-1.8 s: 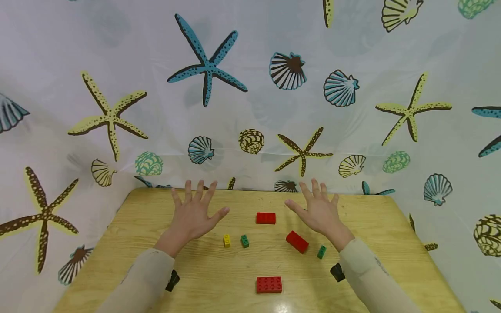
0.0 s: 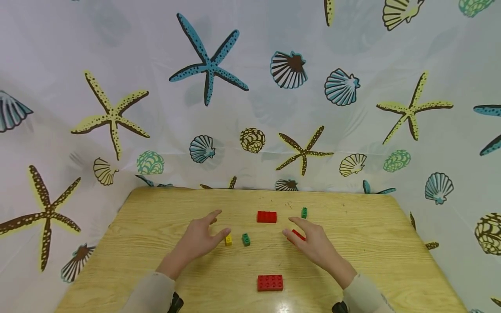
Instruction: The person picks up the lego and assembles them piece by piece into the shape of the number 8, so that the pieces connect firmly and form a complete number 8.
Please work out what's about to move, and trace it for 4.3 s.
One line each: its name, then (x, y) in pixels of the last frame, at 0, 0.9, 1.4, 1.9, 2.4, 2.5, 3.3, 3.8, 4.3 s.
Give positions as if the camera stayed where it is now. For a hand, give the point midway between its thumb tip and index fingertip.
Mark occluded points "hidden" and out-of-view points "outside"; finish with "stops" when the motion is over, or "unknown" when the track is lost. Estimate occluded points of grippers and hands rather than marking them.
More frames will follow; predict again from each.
small yellow lego brick: (229, 240) (229, 240) (229, 240) (228, 237) (228, 237) (228, 237) (231, 240) (235, 244) (242, 250)
left hand: (216, 212) (218, 227) (220, 228) (220, 229) (221, 230) (221, 230) (223, 232) (227, 236) (233, 241)
right hand: (269, 217) (263, 252) (263, 260) (262, 267) stops

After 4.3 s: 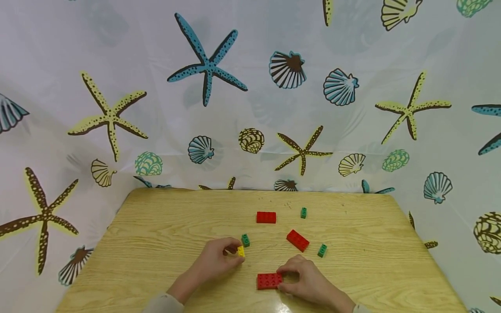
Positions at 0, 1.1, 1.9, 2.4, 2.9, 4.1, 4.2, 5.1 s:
small yellow lego brick: (241, 251) (256, 270) (260, 275) stops
left hand: (232, 242) (246, 259) (249, 265) stops

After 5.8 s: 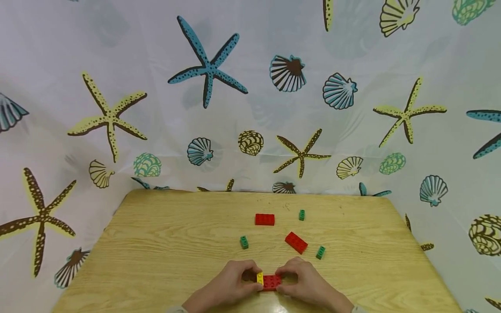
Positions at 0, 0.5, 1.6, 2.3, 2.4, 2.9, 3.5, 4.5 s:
right hand: (260, 267) (273, 252) (298, 238) (303, 239) (303, 239) (303, 241) (302, 241) (296, 243)

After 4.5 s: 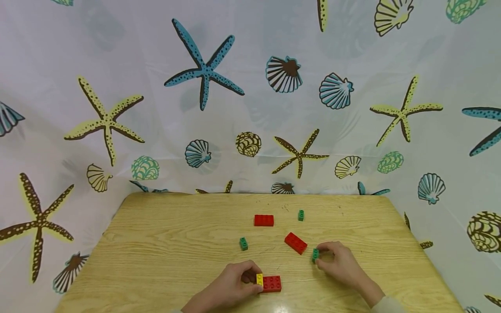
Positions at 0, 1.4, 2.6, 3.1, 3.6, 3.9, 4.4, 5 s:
small green lego brick: (315, 256) (293, 270) (281, 278) stops
right hand: (295, 244) (274, 258) (264, 266) stops

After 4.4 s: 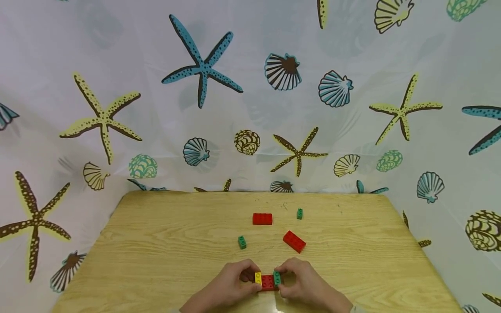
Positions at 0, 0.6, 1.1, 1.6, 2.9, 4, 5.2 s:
right hand: (261, 268) (260, 268) (261, 262) (272, 248) (283, 235) (281, 237) (279, 240)

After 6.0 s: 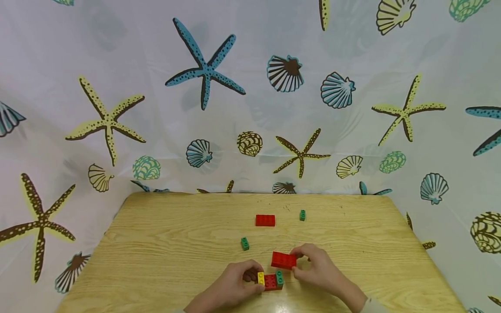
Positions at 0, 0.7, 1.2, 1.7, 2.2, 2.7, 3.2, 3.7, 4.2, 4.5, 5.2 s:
red 2x4 lego brick: (284, 261) (278, 268) (276, 270) (272, 274) stops
right hand: (273, 251) (269, 257) (267, 260) (264, 262) stops

